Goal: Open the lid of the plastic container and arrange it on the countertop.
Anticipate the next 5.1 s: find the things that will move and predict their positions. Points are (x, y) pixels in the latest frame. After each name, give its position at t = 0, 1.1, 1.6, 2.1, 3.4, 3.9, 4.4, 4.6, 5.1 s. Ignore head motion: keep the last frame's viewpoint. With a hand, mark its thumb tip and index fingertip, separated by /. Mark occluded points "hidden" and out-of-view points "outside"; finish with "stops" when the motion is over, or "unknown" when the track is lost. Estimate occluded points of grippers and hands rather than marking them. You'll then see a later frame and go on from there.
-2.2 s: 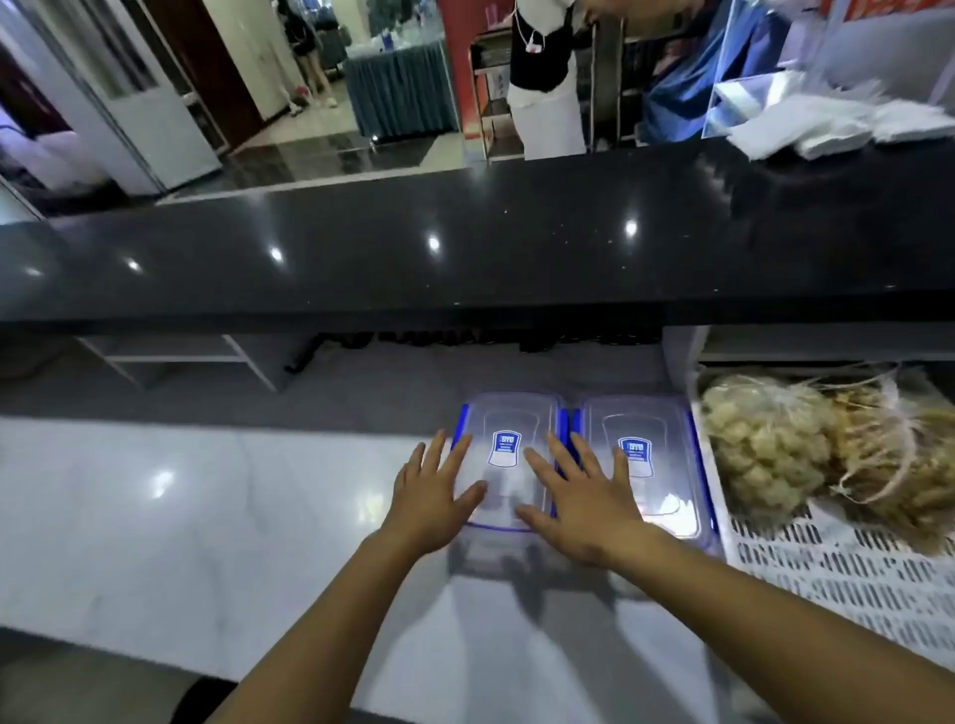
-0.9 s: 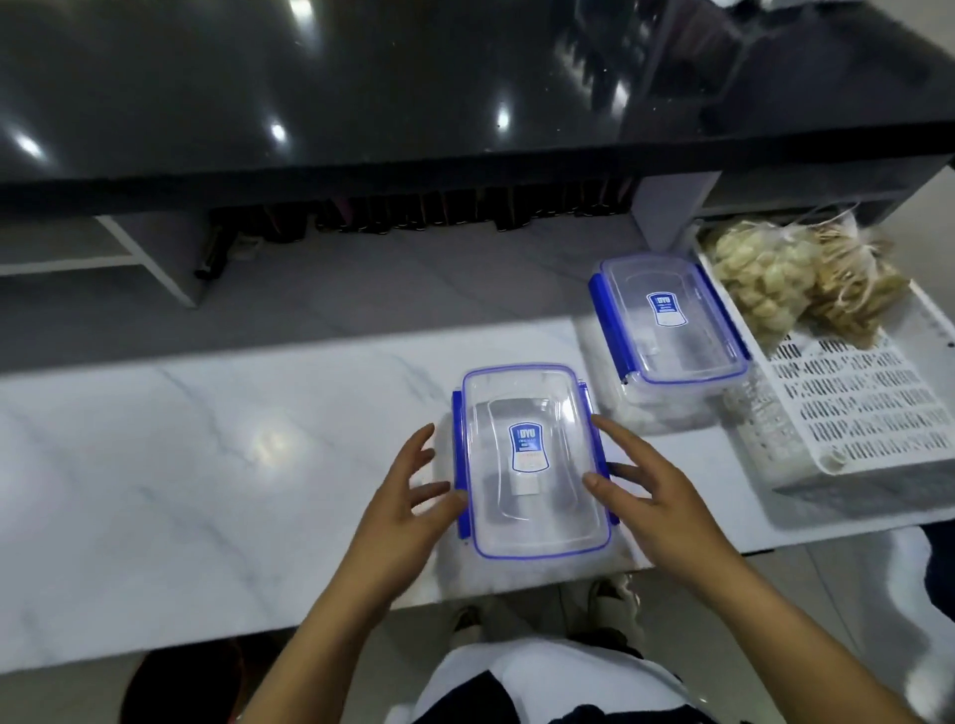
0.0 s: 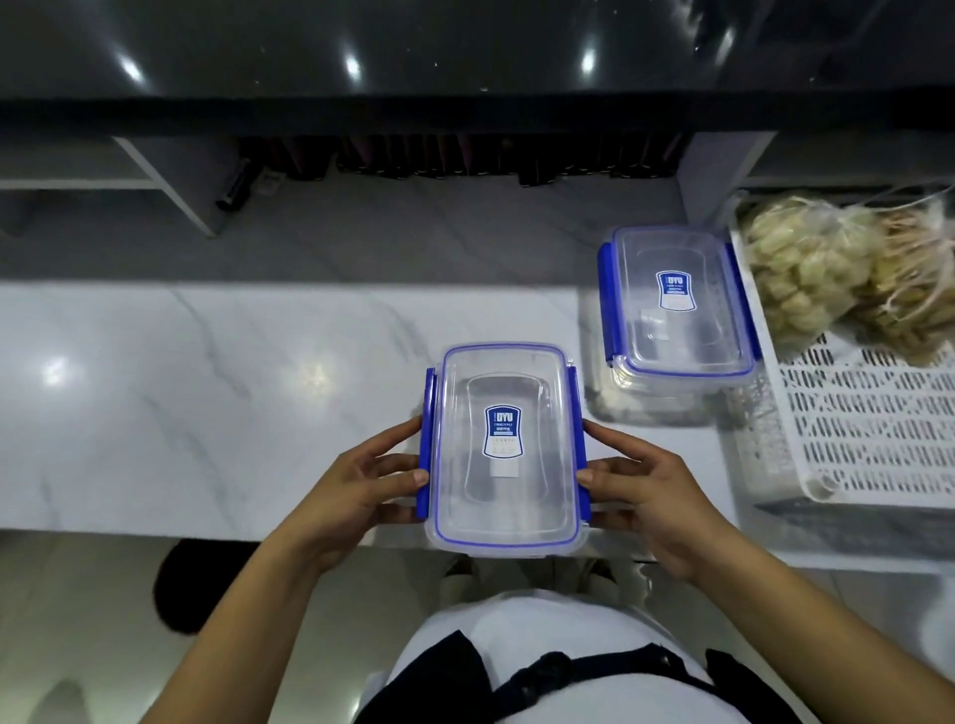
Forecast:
clear lid with blue rim: (503, 440) (476, 426) (372, 393) (174, 436) (40, 313) stops
clear container with blue latches: (503, 455) (513, 427) (513, 427) (513, 427) (513, 427) (513, 427) (497, 435) (464, 427) (334, 391)
left hand: (428, 477)/(431, 421) (459, 542)/(439, 418) (392, 526)/(325, 402) (206, 546)/(115, 444) (21, 380)/(3, 304) (260, 447)/(259, 359) (465, 560)/(448, 403) (453, 544)/(416, 409) (300, 472)/(276, 358)
right hand: (578, 481)/(576, 426) (478, 544)/(517, 433) (403, 518)/(418, 387) (242, 514)/(203, 428) (63, 404)/(87, 338) (294, 456)/(329, 382) (494, 547)/(533, 436) (465, 527)/(484, 421) (345, 453)/(345, 363)

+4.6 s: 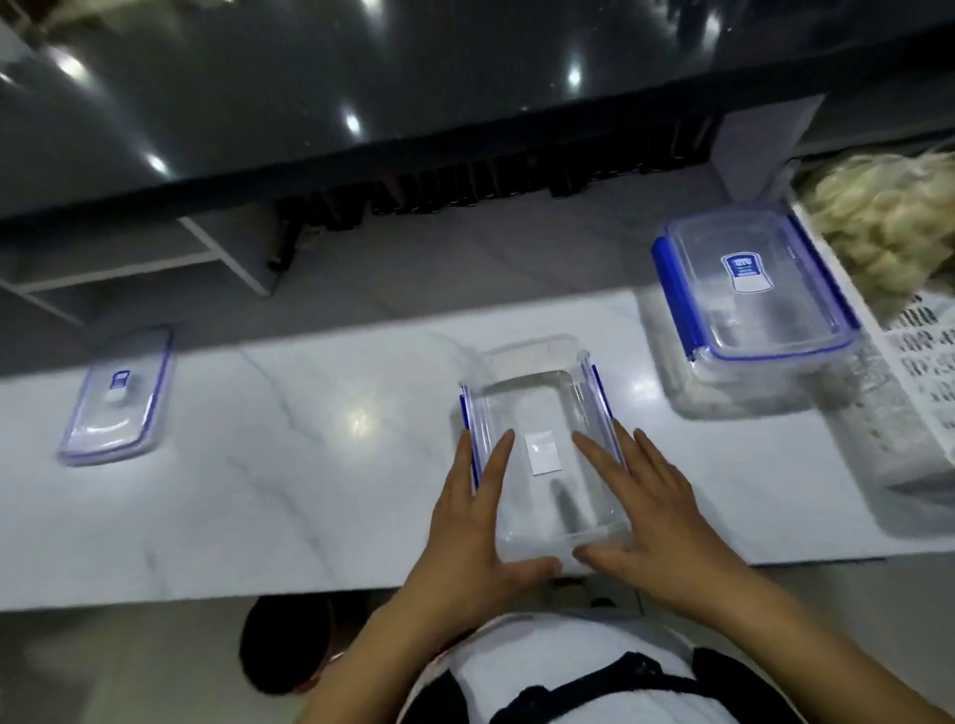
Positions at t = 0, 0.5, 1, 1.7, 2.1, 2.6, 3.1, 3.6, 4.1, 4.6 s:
clear container with blue latches: (540, 445) (405, 428) (388, 355) (374, 345) stops
clear lid with blue rim: (751, 281) (751, 281) (751, 281) (751, 281) (741, 277) (683, 370) (637, 403) (621, 418) (622, 414) (629, 405)
clear container with blue latches: (746, 306) (746, 306) (746, 306) (746, 306) (732, 303) (672, 390) (625, 420) (605, 435) (604, 433) (619, 317)
left hand: (567, 569)/(504, 431) (393, 513)/(351, 402) (368, 419)/(326, 351) (507, 476)/(496, 391) (553, 492)/(541, 424) (565, 478)/(537, 419) (564, 444)/(563, 406) (551, 462)/(547, 403) (548, 460)/(547, 398) (547, 433)/(527, 363)
right hand: (573, 549)/(576, 434) (436, 488)/(421, 396) (393, 412)/(407, 325) (640, 326)/(692, 262) (700, 307)/(716, 267) (622, 457)/(633, 386) (710, 432)/(712, 381) (703, 451)/(699, 398) (705, 444)/(696, 392) (728, 423)/(737, 357)

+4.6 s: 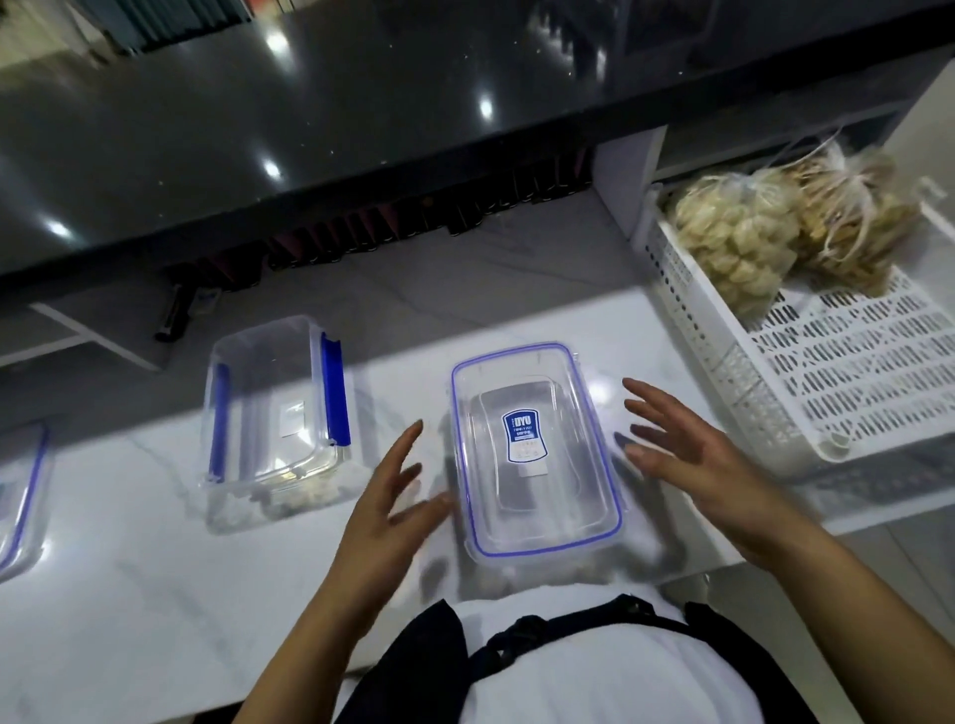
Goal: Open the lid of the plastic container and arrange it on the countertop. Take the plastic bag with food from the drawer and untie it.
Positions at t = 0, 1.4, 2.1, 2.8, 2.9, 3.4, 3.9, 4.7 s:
clear lid with blue rim: (528, 445) (523, 316) (94, 530) outside outside outside outside hidden
left hand: (451, 486)/(421, 417) (557, 410)/(507, 305) (157, 658)/(60, 541) outside outside outside (245, 712)/(278, 608) (655, 675)/(685, 552)
right hand: (619, 452)/(623, 382) (557, 414)/(553, 298) (162, 639)/(109, 512) outside outside/(7, 484) (42, 629)/(59, 552) (292, 691)/(349, 606) (859, 651)/(902, 560)

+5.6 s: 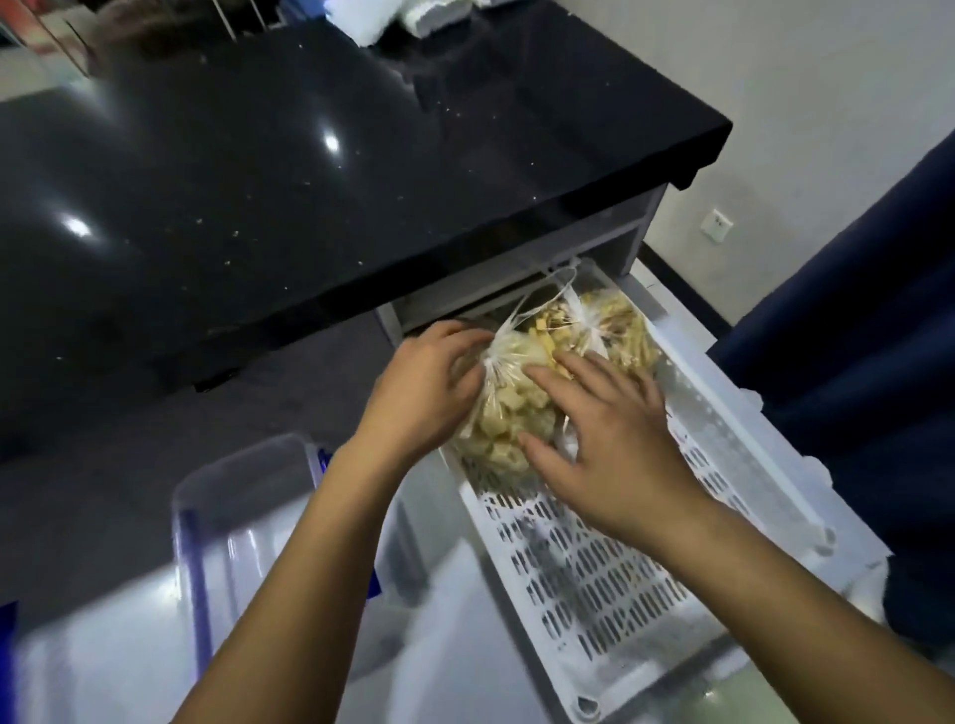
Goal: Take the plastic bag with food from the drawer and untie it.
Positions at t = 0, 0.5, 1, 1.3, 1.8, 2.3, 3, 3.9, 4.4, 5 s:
plastic bag of pale round food: (504, 406) (518, 441) (636, 520) (632, 540) (633, 531) (642, 532) (685, 532) (719, 543) (751, 532) (724, 545)
left hand: (488, 365)/(495, 338) (514, 401)/(519, 398) (600, 526)/(609, 518) (618, 594)/(614, 572) (653, 524)/(636, 516) (583, 510)/(578, 486) (531, 441)/(522, 340) outside/(687, 548) unknown
right hand: (516, 426)/(520, 355) (544, 432)/(541, 419) (718, 447)/(704, 446) (731, 501)/(718, 484) (693, 534)/(690, 522) (784, 499)/(775, 504) (929, 317)/(882, 297) outside/(877, 408) outside/(930, 303) outside

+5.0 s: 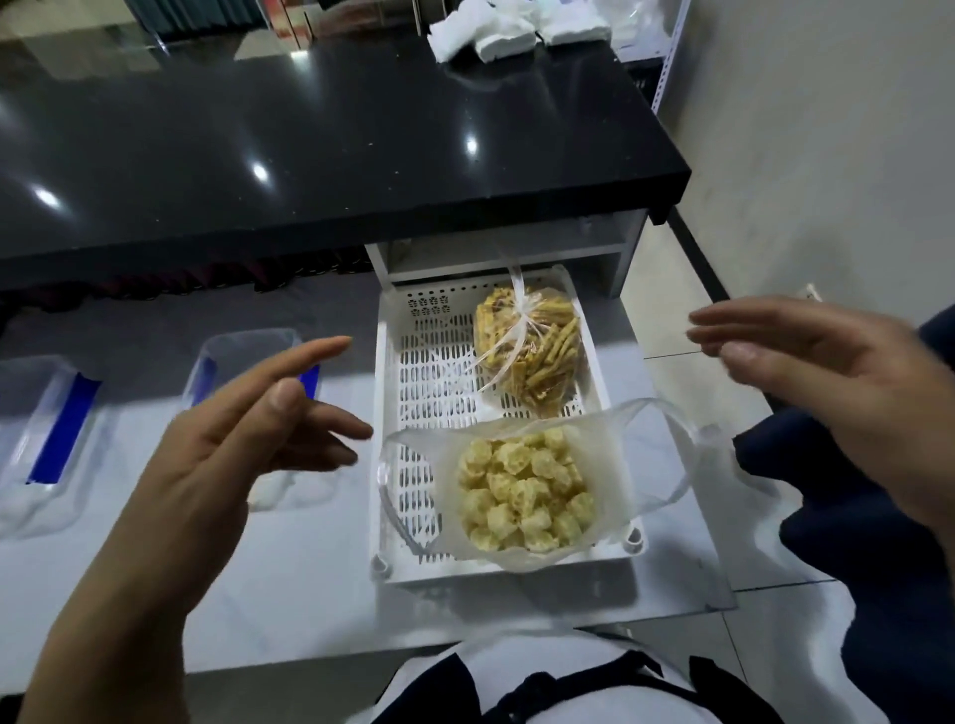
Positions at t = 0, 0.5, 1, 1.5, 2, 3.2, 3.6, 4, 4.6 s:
plastic bag of yellow food sticks: (527, 343) (523, 348) (532, 349) (524, 367) (515, 370) (516, 365) (502, 383) stops
left hand: (283, 392)/(342, 335) (500, 330)/(505, 304) (525, 313)/(525, 302) (517, 347)/(509, 337) (500, 344)/(502, 341) (491, 292)/(493, 284) (441, 334)/(435, 317) (453, 287)/(459, 270) (447, 288)/(448, 251)
right hand: (739, 352)/(691, 324) (530, 331)/(530, 296) (539, 326)/(539, 317) (529, 361)/(523, 343) (515, 346)/(507, 338) (513, 283)/(511, 287) (563, 335)/(559, 330) (504, 291)/(508, 287) (496, 296)/(509, 298)

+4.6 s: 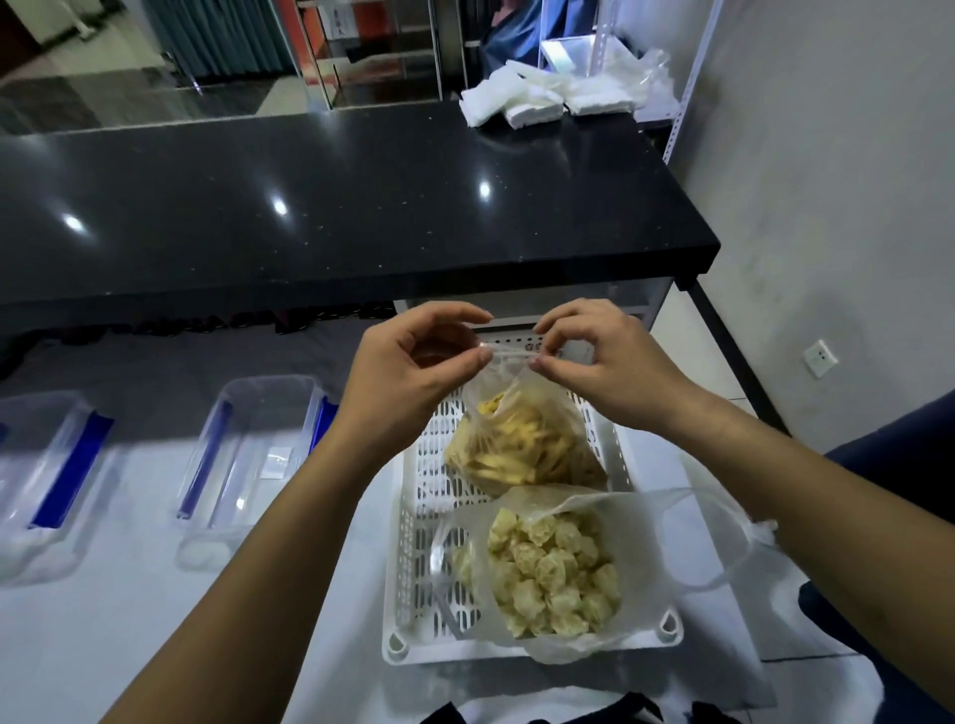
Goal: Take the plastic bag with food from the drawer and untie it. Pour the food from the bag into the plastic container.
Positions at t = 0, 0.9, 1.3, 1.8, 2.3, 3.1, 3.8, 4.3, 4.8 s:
plastic bag of pale round food: (552, 570) (552, 570) (552, 570) (552, 570) (552, 570) (588, 583) outside (139, 662) (111, 571)
plastic bag of yellow food sticks: (524, 439) (524, 438) (517, 403) (520, 403) stops
left hand: (483, 359)/(486, 322) (430, 263)/(448, 229) (399, 208)/(434, 195) (437, 270)/(456, 242) (512, 656)/(446, 493) (684, 584)/(642, 455) outside/(279, 498) unknown
right hand: (529, 363)/(541, 365) (610, 272)/(576, 260) (642, 190)/(581, 223) (647, 250)/(621, 241) (778, 603)/(681, 515) (640, 534)/(589, 480) (506, 571)/(482, 548) (179, 661)/(118, 643) (146, 564)/(111, 564)

